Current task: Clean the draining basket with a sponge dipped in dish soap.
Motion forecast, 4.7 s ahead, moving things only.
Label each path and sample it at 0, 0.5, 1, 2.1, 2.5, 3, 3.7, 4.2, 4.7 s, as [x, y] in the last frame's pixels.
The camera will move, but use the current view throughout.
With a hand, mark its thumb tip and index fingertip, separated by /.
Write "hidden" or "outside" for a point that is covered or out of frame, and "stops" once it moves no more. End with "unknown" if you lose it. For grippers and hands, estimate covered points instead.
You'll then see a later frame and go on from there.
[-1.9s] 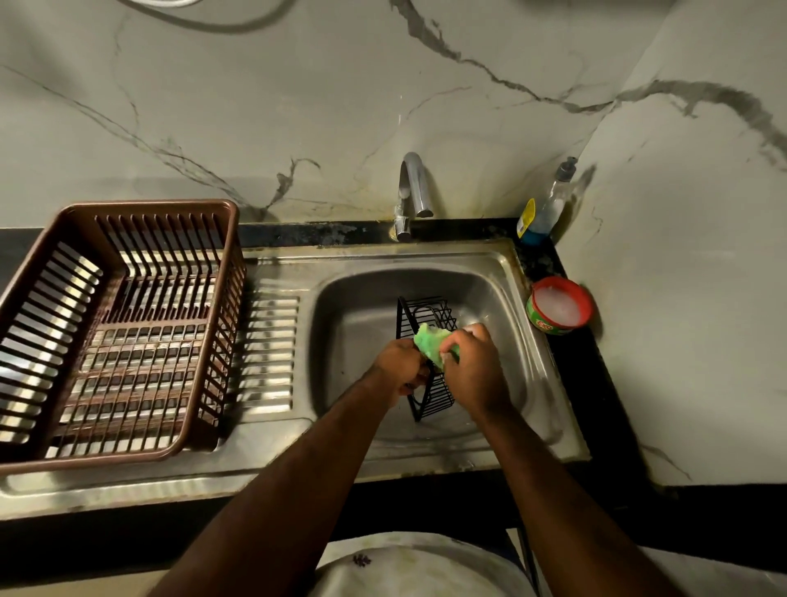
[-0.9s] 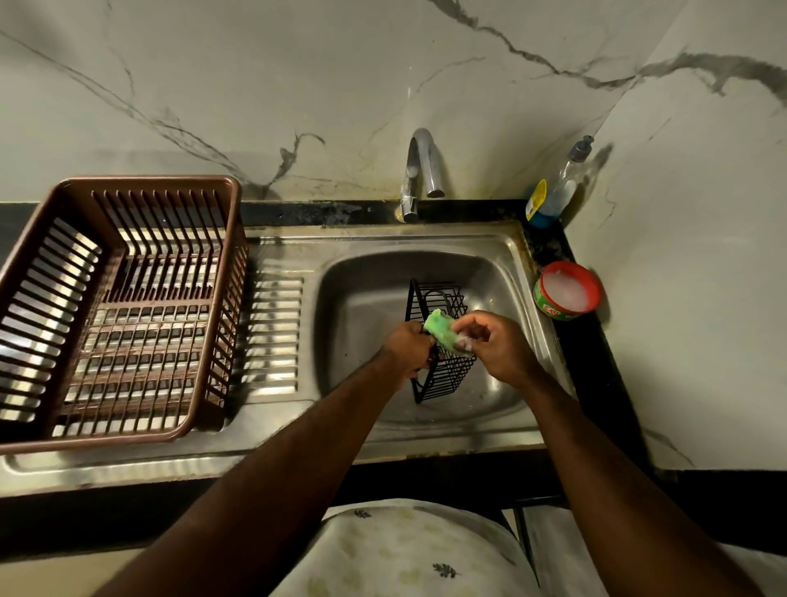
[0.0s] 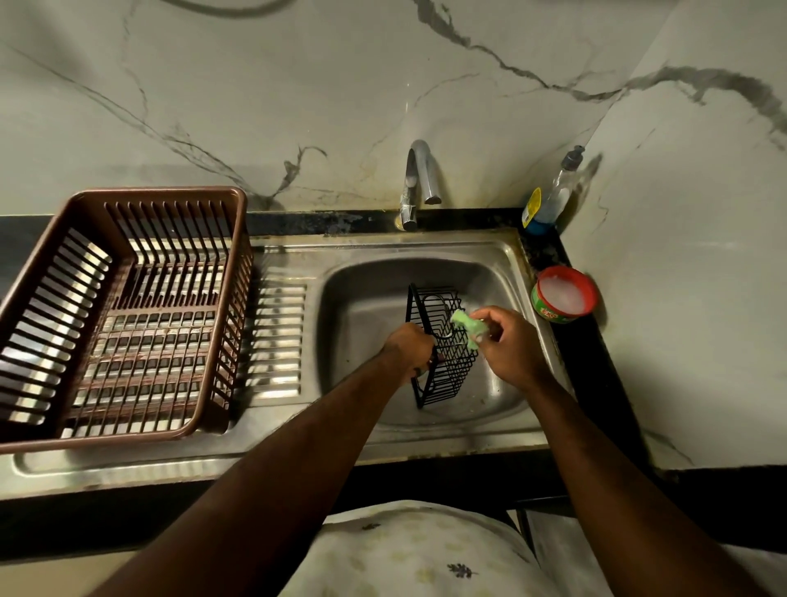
green sponge: [469, 325] [444, 350] [450, 360] [442, 333] [462, 332] [474, 327] [427, 324] [450, 323] [462, 329]
right hand: [477, 340]/[471, 320] [457, 367]/[447, 353] [465, 365]/[450, 354] [455, 338]/[443, 334] [463, 332]/[457, 328] [483, 326]/[480, 317] [434, 325]/[430, 329] [448, 320]/[451, 318] [452, 325]/[461, 316]

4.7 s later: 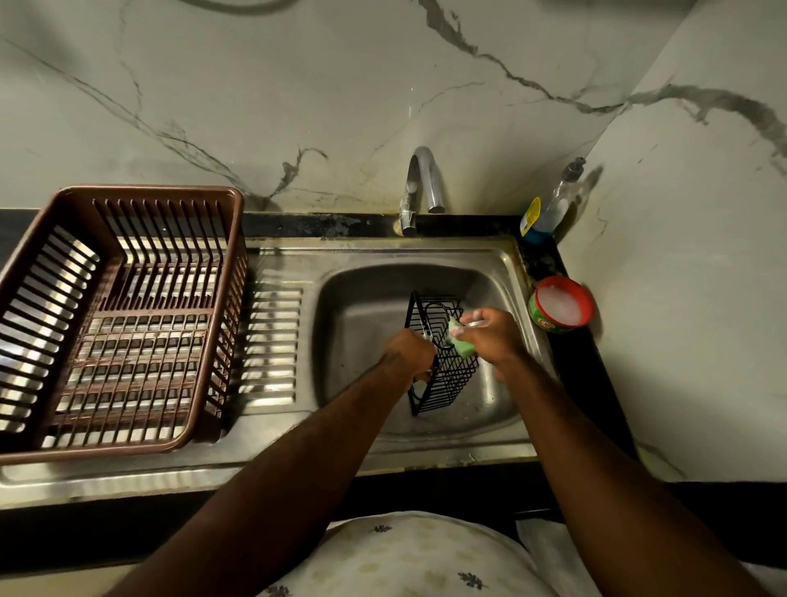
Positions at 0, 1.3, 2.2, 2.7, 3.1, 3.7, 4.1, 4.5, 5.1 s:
black wire basket: [440, 352] [438, 353] [439, 352] [428, 359] stops
green sponge: [461, 338] [456, 327] [460, 335] [470, 340] [443, 321] [450, 329] [461, 347] [461, 339] [438, 311]
left hand: [429, 351]/[426, 350] [428, 349]/[428, 355] [425, 346]/[435, 348] [419, 313]/[413, 333] [418, 310]/[411, 338] stops
right hand: [451, 334]/[460, 326] [461, 324]/[463, 316] [461, 336]/[457, 334] [465, 333]/[469, 325] [448, 321]/[445, 322] [446, 320]/[452, 319] [454, 344]/[461, 335] [464, 324]/[464, 332] [448, 310]/[447, 314]

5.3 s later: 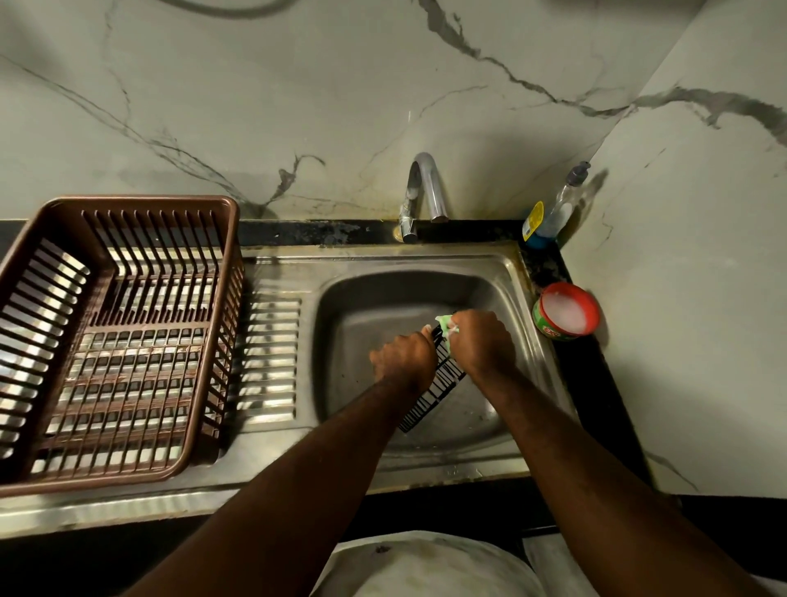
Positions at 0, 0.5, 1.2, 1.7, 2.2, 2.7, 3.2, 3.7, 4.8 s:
green sponge: [445, 326] [446, 326] [464, 331] [474, 356] [463, 341] [464, 342] [483, 361] [458, 365] [443, 329]
right hand: [458, 329]/[457, 325] [453, 332]/[454, 331] [463, 315]/[462, 319] [466, 344]/[468, 350] [452, 327]/[460, 335] [454, 325]/[458, 327] [486, 343]/[486, 340] [455, 355]/[453, 342] [453, 327]/[450, 331]

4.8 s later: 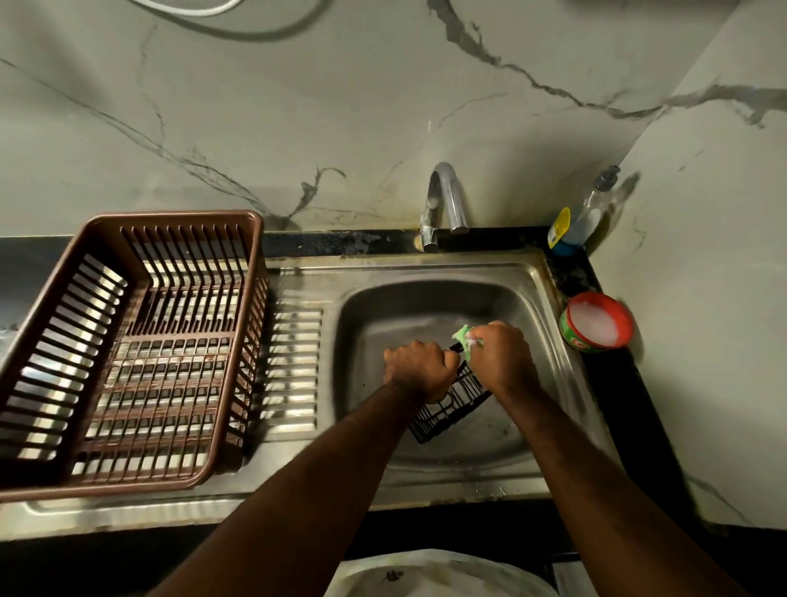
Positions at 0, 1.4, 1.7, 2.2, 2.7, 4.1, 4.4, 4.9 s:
green sponge: [465, 341] [499, 377] [488, 385] [494, 376] [496, 396] [490, 387] [490, 402] [492, 389]
left hand: [449, 348]/[433, 376] [486, 342]/[472, 356] [486, 333]/[468, 355] [484, 326]/[466, 354] [476, 326]/[459, 354] [466, 329]/[447, 361] [460, 331]/[441, 364] [456, 331]/[441, 360]
right hand: [475, 339]/[471, 343] [494, 361]/[487, 356] [486, 368]/[482, 371] [495, 360]/[493, 361] [484, 379]/[487, 382] [482, 373]/[479, 367] [478, 385]/[476, 381] [483, 370]/[486, 370]

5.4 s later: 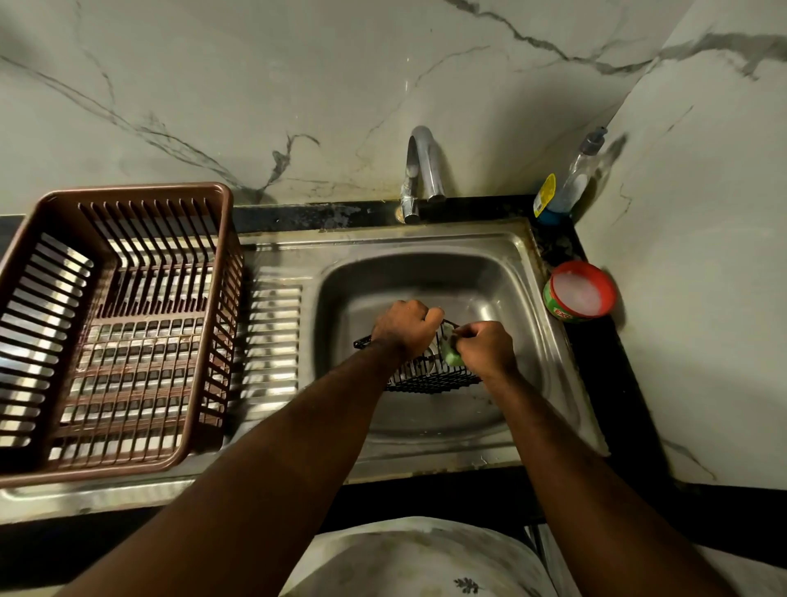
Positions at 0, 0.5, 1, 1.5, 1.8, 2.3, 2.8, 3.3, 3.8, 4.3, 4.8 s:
green sponge: [453, 353] [462, 349] [462, 375] [462, 383] [475, 340] [465, 378] [463, 373] [463, 346] [479, 352] [467, 375] [458, 368]
left hand: [436, 307]/[424, 333] [440, 308]/[429, 333] [438, 306]/[428, 330] [434, 307]/[427, 326] [435, 307]/[429, 325] [432, 305]/[423, 324] [429, 306]/[422, 327] [434, 307]/[426, 327] [432, 306]/[424, 325] [428, 301]/[421, 323] [418, 309]/[411, 329]
right hand: [453, 338]/[451, 334] [457, 332]/[456, 330] [455, 358]/[455, 354] [451, 364]/[455, 363] [475, 319]/[474, 317] [460, 362]/[462, 359] [453, 357]/[454, 353] [462, 330]/[463, 330] [472, 334]/[475, 334] [459, 359]/[462, 357] [452, 351]/[450, 351]

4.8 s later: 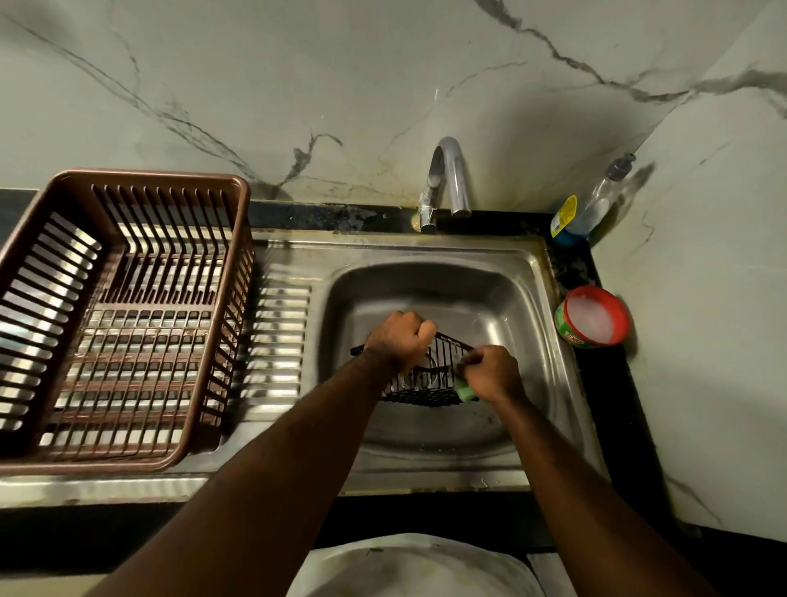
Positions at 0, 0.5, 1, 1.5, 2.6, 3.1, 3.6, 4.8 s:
black wire basket: [425, 369] [413, 372] [415, 375] [426, 371] [430, 360] [436, 354] [427, 352] [424, 347]
green sponge: [464, 385] [453, 388] [449, 391] [461, 377] [456, 367] [460, 365] [456, 362] [456, 321]
left hand: [430, 323]/[420, 343] [432, 329]/[422, 346] [446, 339]/[431, 337] [444, 332]/[428, 348] [432, 327]/[410, 346] [428, 320]/[408, 336] [419, 317]/[399, 333] [422, 307]/[403, 327]
right hand: [459, 368]/[457, 367] [449, 368]/[449, 363] [446, 364]/[447, 370] [462, 359]/[464, 353] [448, 358]/[449, 361] [454, 356]/[458, 355] [445, 353]/[449, 347] [454, 324]/[456, 318]

